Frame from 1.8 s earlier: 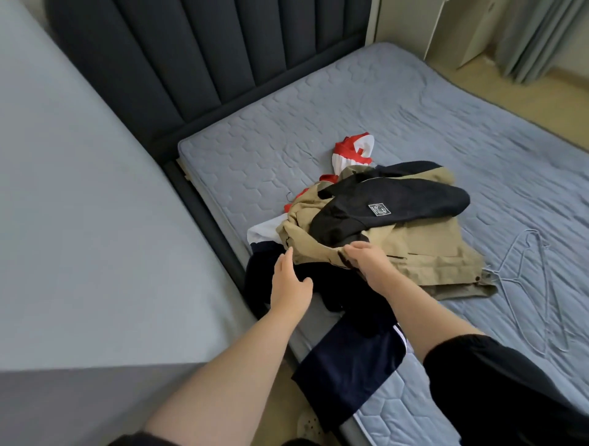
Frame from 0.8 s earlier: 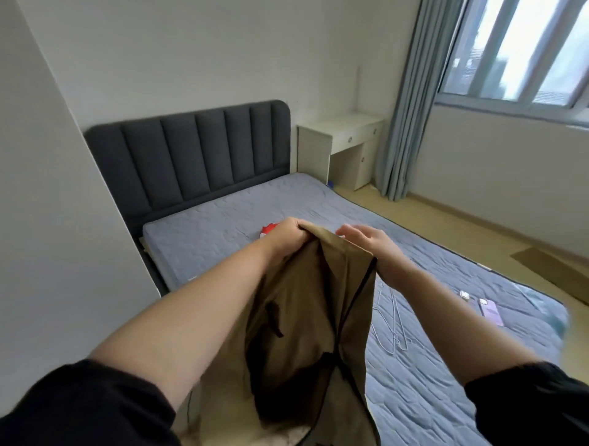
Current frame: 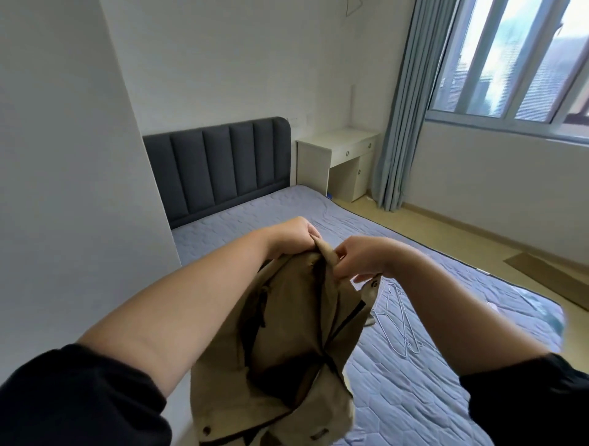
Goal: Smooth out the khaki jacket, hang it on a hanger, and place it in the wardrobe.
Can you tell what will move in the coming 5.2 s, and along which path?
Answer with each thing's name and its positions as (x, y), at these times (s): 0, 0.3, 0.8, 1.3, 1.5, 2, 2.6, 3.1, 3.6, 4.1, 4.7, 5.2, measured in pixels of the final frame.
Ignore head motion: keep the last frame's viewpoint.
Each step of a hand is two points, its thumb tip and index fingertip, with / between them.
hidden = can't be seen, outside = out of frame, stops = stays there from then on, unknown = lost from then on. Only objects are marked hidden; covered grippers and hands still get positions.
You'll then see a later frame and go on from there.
khaki and black jacket: (285, 349) (255, 354) (259, 350) (261, 354) (266, 358) (267, 378) (261, 367) (272, 380) (279, 371) (267, 389) (292, 410) (274, 399)
left hand: (314, 246)/(321, 260) (293, 257)/(285, 265) (245, 319)/(241, 287) (218, 333)/(200, 295) (211, 328)/(213, 308) (183, 310)/(195, 308) (244, 274)/(266, 262) (242, 289)/(262, 287) (209, 300)/(227, 296) (247, 325)/(251, 295) (256, 328)/(256, 332) (244, 315)/(245, 325)
right hand: (331, 275)/(331, 276) (315, 259)/(304, 268) (296, 259)/(274, 252) (293, 259)/(288, 255) (302, 262)/(292, 259) (362, 276)/(361, 287) (317, 306)/(314, 275) (317, 309)/(310, 304) (323, 295)/(314, 296) (283, 271)/(275, 284) (281, 285)/(285, 306) (314, 315)/(310, 313)

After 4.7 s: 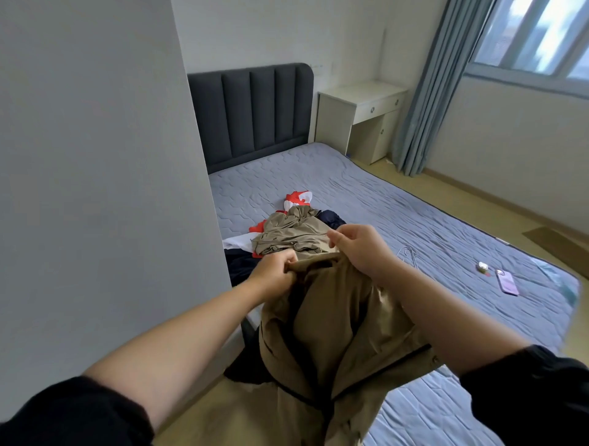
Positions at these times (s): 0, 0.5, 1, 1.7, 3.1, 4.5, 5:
khaki and black jacket: (331, 345) (312, 335) (306, 323) (294, 344) outside outside outside
left hand: (293, 272)/(294, 275) (283, 258)/(285, 267) (271, 234)/(274, 240) (210, 280)/(218, 288) outside unknown
right hand: (326, 230)/(329, 251) (352, 263)/(350, 260) (357, 257)/(349, 256) (324, 272)/(322, 272) outside outside outside

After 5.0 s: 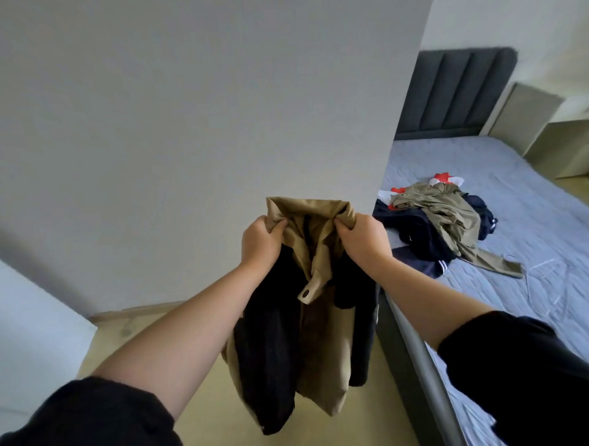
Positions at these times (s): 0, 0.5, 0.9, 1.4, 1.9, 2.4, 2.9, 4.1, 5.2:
khaki and black jacket: (304, 308) (417, 324) (577, 369) outside (543, 322) (529, 303) (523, 329) (529, 360) (521, 356)
left hand: (282, 218)/(281, 228) (409, 220)/(404, 230) (572, 244)/(550, 251) (546, 273)/(544, 275) (499, 246)/(495, 250) (496, 241)/(477, 232) (534, 346)/(520, 335) (565, 377)/(570, 378) (472, 392)/(476, 374)
right hand: (338, 218)/(344, 233) (477, 224)/(480, 235) outside outside (583, 258)/(580, 263) (538, 243)/(542, 227) (563, 356)/(551, 343) (576, 368)/(572, 363) (488, 389)/(484, 363)

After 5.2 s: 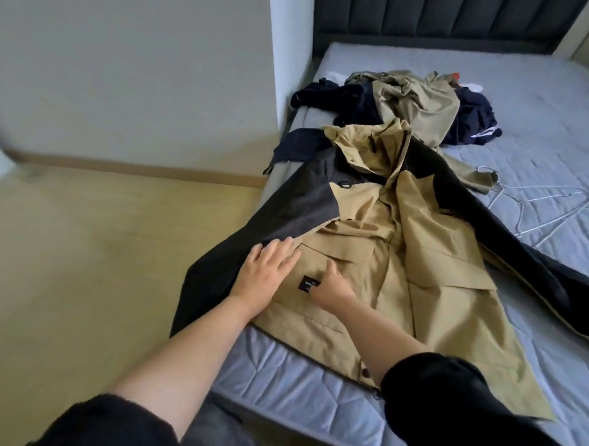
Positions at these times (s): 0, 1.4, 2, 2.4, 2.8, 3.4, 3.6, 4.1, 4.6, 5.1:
khaki and black jacket: (387, 253) (381, 260) (383, 252) (383, 240) (384, 248) (384, 245) (384, 246) (376, 273) stops
left hand: (270, 272)/(291, 252) (279, 295)/(275, 295) (312, 353)/(325, 320) (308, 292)/(308, 302) (318, 301)/(328, 300) (326, 342)/(324, 341) (334, 355)/(329, 352) (372, 364)/(347, 375) (339, 314)/(341, 307) (376, 216)/(382, 220)
right hand: (310, 285)/(331, 257) (297, 308)/(315, 292) (367, 371)/(356, 335) (427, 313)/(416, 296) (376, 377)/(392, 366) (401, 366)/(405, 371) (402, 366)/(410, 378) (384, 381)/(395, 405) (412, 327)/(416, 310) (439, 229)/(433, 234)

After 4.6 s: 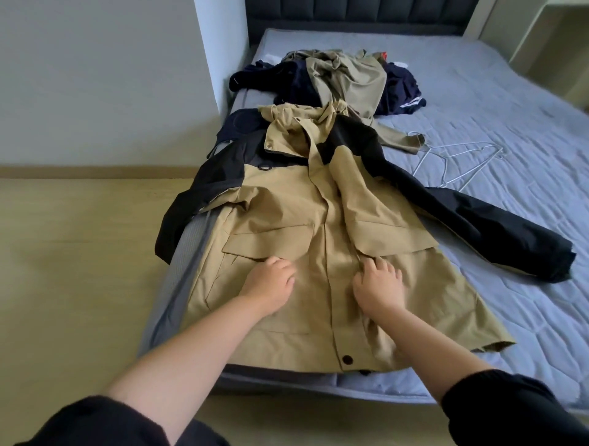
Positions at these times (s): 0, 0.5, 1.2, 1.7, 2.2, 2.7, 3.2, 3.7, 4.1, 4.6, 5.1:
khaki and black jacket: (324, 235) (324, 235) (321, 220) (324, 221) (330, 218) (319, 216) (317, 213) (315, 212) (314, 215) (322, 224) (323, 218)
left hand: (292, 274)/(294, 268) (312, 171)/(319, 175) (329, 204)/(322, 185) (329, 206)/(322, 188) (314, 212)/(313, 194) (172, 208)/(173, 228) (180, 191)/(176, 191) (205, 189)/(199, 172) (256, 205)/(254, 182) (347, 207)/(341, 189) (347, 206)/(341, 191)
right hand: (359, 273)/(363, 259) (372, 179)/(367, 185) (427, 144)/(429, 150) (359, 190)/(361, 173) (369, 200)/(377, 185) (260, 228)/(282, 205) (260, 229)/(283, 205) (260, 227)/(282, 203) (299, 203)/(301, 187) (365, 224)/(372, 210) (411, 167)/(412, 165)

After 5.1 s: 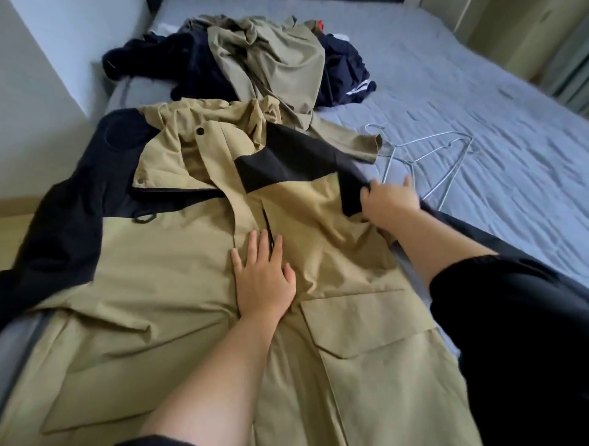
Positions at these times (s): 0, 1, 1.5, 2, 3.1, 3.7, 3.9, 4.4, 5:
khaki and black jacket: (253, 280) (252, 306) stops
white wire hanger: (428, 161) (415, 176) (382, 168) (320, 222) (263, 154) (305, 199) (319, 194) (451, 227) outside
white wire hanger: (439, 171) (442, 184) (475, 196) (493, 333) (428, 212) (455, 348) (430, 370) outside outside
left hand: (285, 262)/(276, 234) (283, 267)/(276, 239) (261, 275)/(271, 265) (199, 215)/(227, 223) (104, 216)/(121, 266) outside/(0, 295) (77, 215)/(84, 281) (336, 256)/(338, 292) (515, 321)/(523, 353)
right hand: (370, 191)/(371, 184) (408, 216)/(396, 225) (411, 220)/(412, 190) (327, 276)/(319, 250) (348, 289)/(361, 209) (457, 204)/(442, 205) (454, 226)/(430, 227) outside/(545, 266) outside

